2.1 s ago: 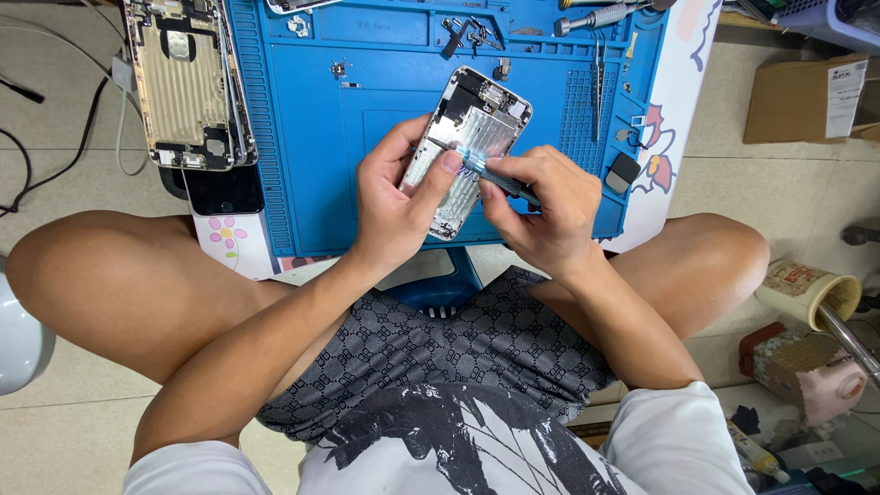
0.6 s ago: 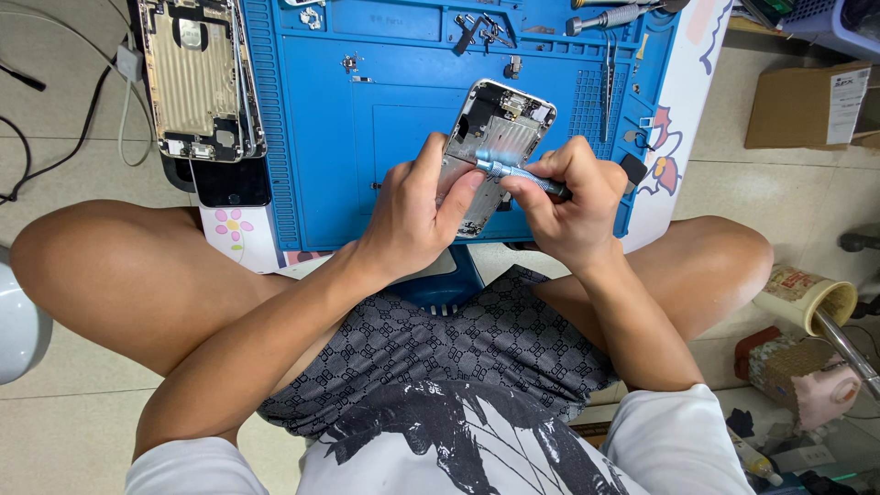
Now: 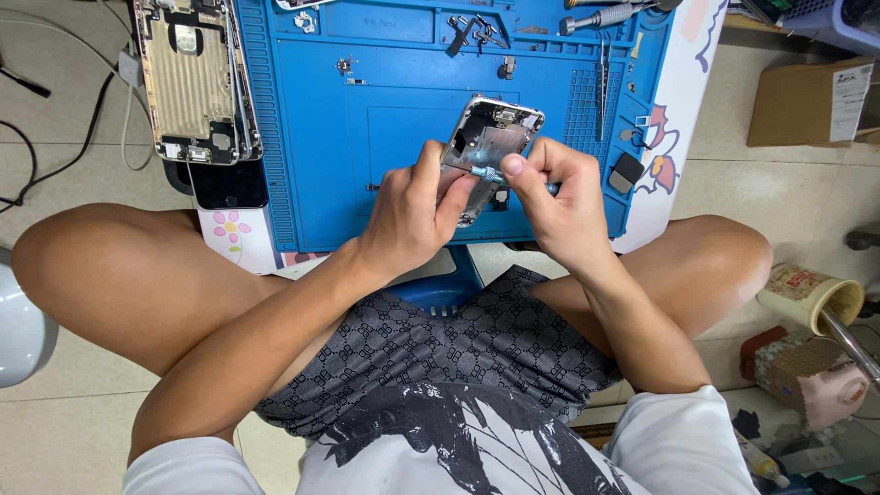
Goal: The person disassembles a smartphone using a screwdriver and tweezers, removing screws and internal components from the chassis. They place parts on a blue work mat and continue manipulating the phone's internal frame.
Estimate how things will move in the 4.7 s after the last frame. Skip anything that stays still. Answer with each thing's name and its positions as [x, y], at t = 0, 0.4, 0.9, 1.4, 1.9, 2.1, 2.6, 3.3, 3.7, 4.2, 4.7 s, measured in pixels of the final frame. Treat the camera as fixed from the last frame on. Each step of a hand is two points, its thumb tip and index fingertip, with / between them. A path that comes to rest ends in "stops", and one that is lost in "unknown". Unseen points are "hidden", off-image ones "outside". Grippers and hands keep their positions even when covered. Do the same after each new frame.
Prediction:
silver phone chassis: [481, 162] [479, 138] [474, 165] [474, 203] [467, 196] [466, 180] [465, 141] [403, 108] [400, 97] [399, 95] [385, 79]
light blue screwdriver: [500, 176] [540, 158] [658, 130] [563, 158] [554, 151] [563, 143] [556, 140] [653, 102] [785, 36] [716, 47] [675, 57]
left hand: [469, 175]/[458, 172] [468, 153]/[461, 144] [451, 144]/[422, 180] [472, 178]/[450, 208] [460, 180]/[478, 146] [452, 159]/[459, 115] [473, 176]/[453, 124] [383, 90]/[410, 62] [383, 68]/[408, 60] [386, 71]/[409, 56] [353, 40]/[382, 17]
right hand: [507, 154]/[524, 192] [541, 137]/[548, 153] [701, 91]/[652, 124] [494, 167]/[497, 154] [497, 166]/[493, 150] [504, 159]/[504, 144] [509, 154]/[511, 152] [643, 68]/[609, 79] [766, 33]/[758, 40] [697, 59]/[696, 63] [650, 80]/[658, 74]

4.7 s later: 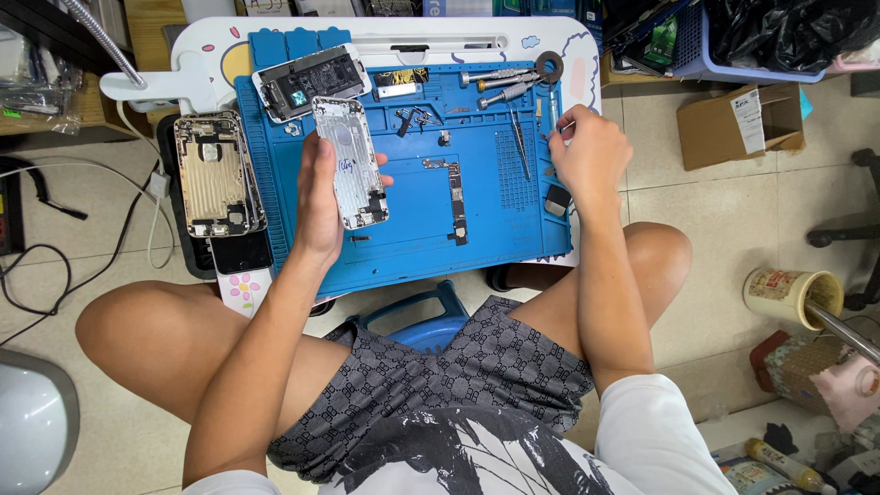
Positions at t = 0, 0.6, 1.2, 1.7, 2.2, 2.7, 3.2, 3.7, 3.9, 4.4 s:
silver phone chassis: [349, 162] [332, 151] [385, 194] [395, 196] [397, 198] [404, 203] [401, 194] stops
light blue screwdriver: [554, 115] [542, 115] [524, 115] stops
curved metal tweezers: [520, 139] [521, 111] [437, 118] [438, 117] [446, 129] [437, 180] [435, 185] [440, 182] stops
left hand: [322, 140]/[344, 122] [310, 138]/[330, 122] [384, 195]/[372, 149] [392, 196]/[381, 152] [401, 194]/[383, 166] [404, 187]/[414, 178] [399, 183]/[407, 182] [403, 189]/[414, 190] stops
right hand: [558, 134]/[561, 129] [522, 127]/[525, 128] [446, 121]/[443, 114] [444, 118]/[442, 112] [456, 132]/[454, 129] [461, 171]/[452, 175] [462, 177]/[451, 181] [458, 179]/[451, 179] stops

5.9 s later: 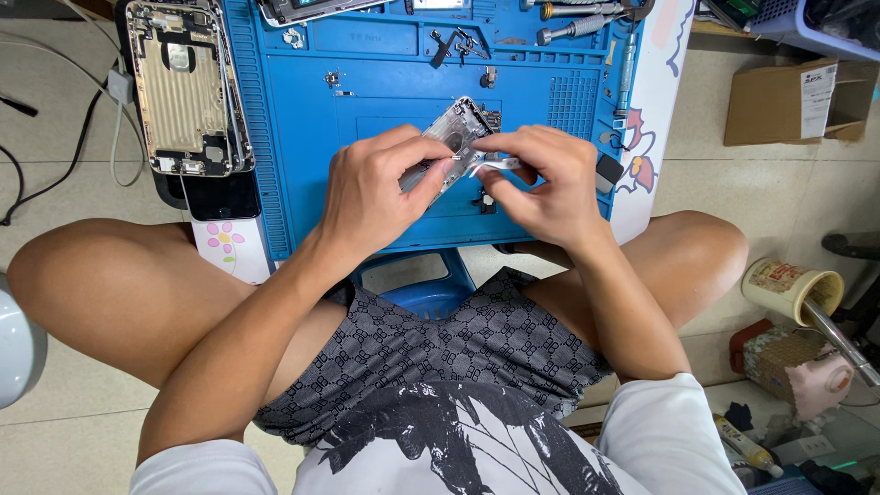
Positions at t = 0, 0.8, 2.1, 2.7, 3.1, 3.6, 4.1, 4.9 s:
silver phone chassis: [443, 162] [449, 170] [453, 170] [452, 172] [449, 172] [452, 167] [451, 178] [455, 171]
curved metal tweezers: [500, 162] [490, 191] [486, 200] [474, 207] [472, 207] [495, 194] [506, 192] [504, 185]
tiny metal phone part: [455, 157] [459, 165] [461, 170] [460, 176] [458, 176] [464, 177] [467, 181] [464, 174]
left hand: [443, 153]/[450, 161] [453, 165]/[464, 169] [455, 171]/[464, 174] [450, 178]/[458, 181] [451, 179]/[459, 180] [456, 177]/[469, 176] [451, 180]/[467, 178] [452, 171]/[464, 173]
right hand: [480, 163]/[475, 149] [466, 165]/[463, 165] [468, 169]/[464, 169] [467, 175]/[469, 177] [465, 177]/[468, 179] [467, 179]/[476, 184] [471, 186]/[473, 195] [468, 185]/[467, 186]

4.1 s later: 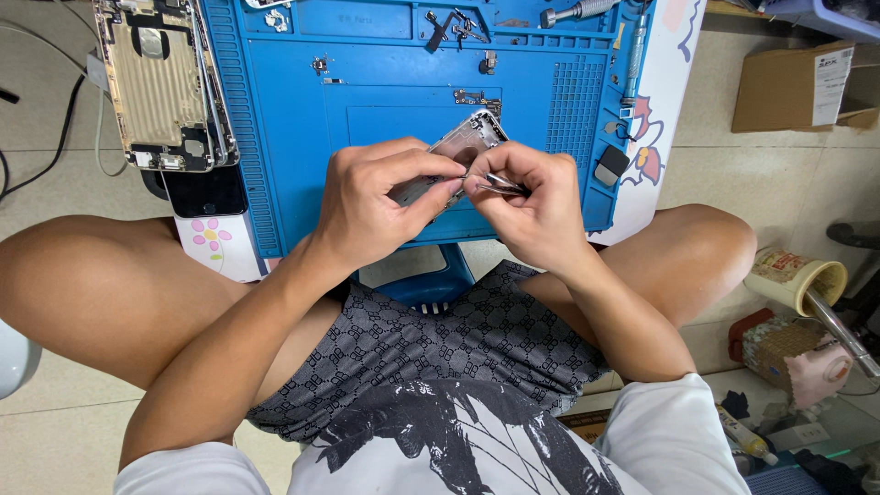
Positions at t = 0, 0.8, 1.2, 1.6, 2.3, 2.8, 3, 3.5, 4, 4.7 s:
curved metal tweezers: [506, 187] [504, 180] [504, 187] [503, 186] [499, 196] [492, 213] [490, 212] [498, 211] [494, 211] [475, 203]
right hand: [470, 180]/[471, 191] [467, 179]/[465, 180] [467, 170]/[461, 168] [472, 173]/[464, 176] [477, 169]/[468, 171] [483, 173]/[468, 180] [483, 171]/[467, 186] [471, 176]/[463, 174] stops

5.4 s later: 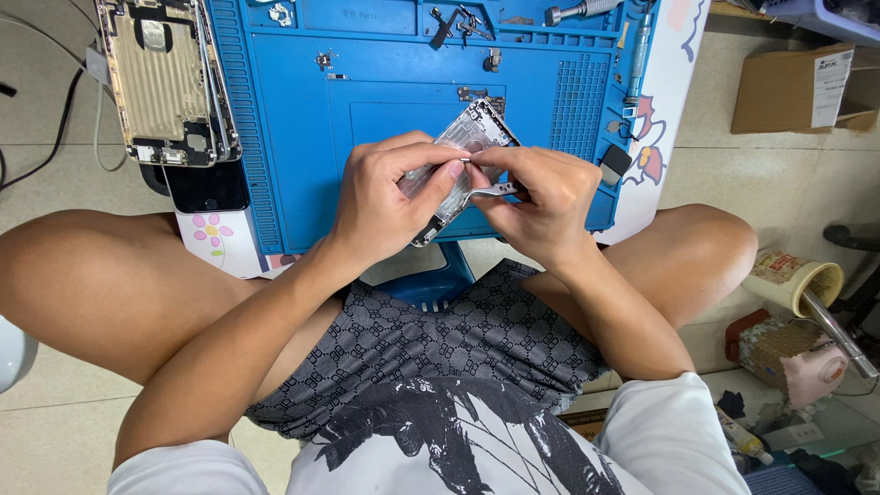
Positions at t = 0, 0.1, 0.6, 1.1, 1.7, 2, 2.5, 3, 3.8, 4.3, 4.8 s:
silver phone chassis: [458, 170] [455, 173] [447, 199] [449, 225] [450, 226] [451, 228] [446, 216] stops
curved metal tweezers: [498, 190] [495, 189] [520, 176] [489, 180] [481, 180] [489, 174] [543, 133] [502, 167] stops
left hand: [454, 160]/[471, 163] [456, 162]/[473, 164] [452, 185]/[453, 135] [452, 192]/[468, 173] [453, 201]/[468, 194] [459, 196]/[474, 182] [449, 191]/[468, 171] stops
right hand: [470, 163]/[467, 161] [465, 163]/[465, 164] [489, 161]/[494, 160] [485, 191]/[489, 179] [481, 194]/[486, 186] [483, 195]/[486, 182] [531, 127]/[524, 129] [503, 163]/[503, 162] stops

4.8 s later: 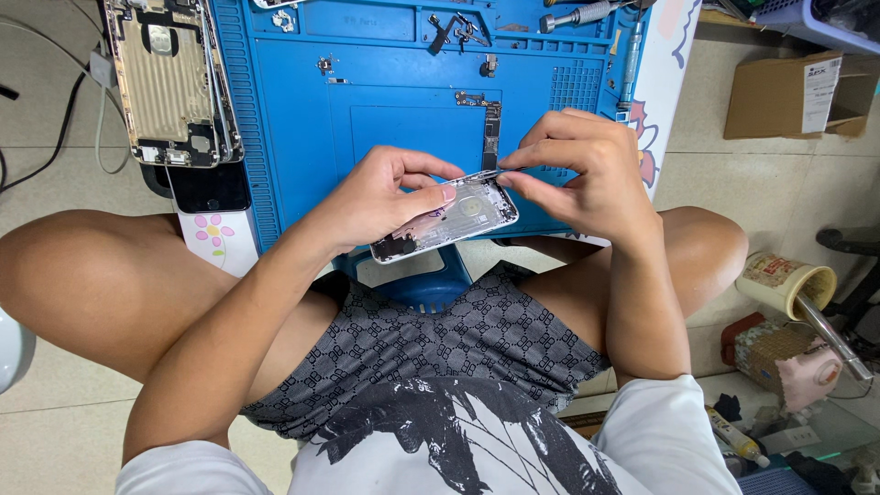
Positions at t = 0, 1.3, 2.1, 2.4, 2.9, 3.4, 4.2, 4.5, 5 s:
curved metal tweezers: [495, 172] [496, 173] [494, 176] [493, 175] [494, 173] [505, 171] [504, 172] [495, 180] [502, 192]
right hand: [499, 165]/[500, 168] [498, 169]/[501, 174] [498, 168]/[504, 171] [499, 169]/[504, 172] [497, 165]/[504, 171] [498, 167]/[504, 171] [500, 168]/[501, 173] [508, 169]/[509, 174] [527, 173]/[517, 185]

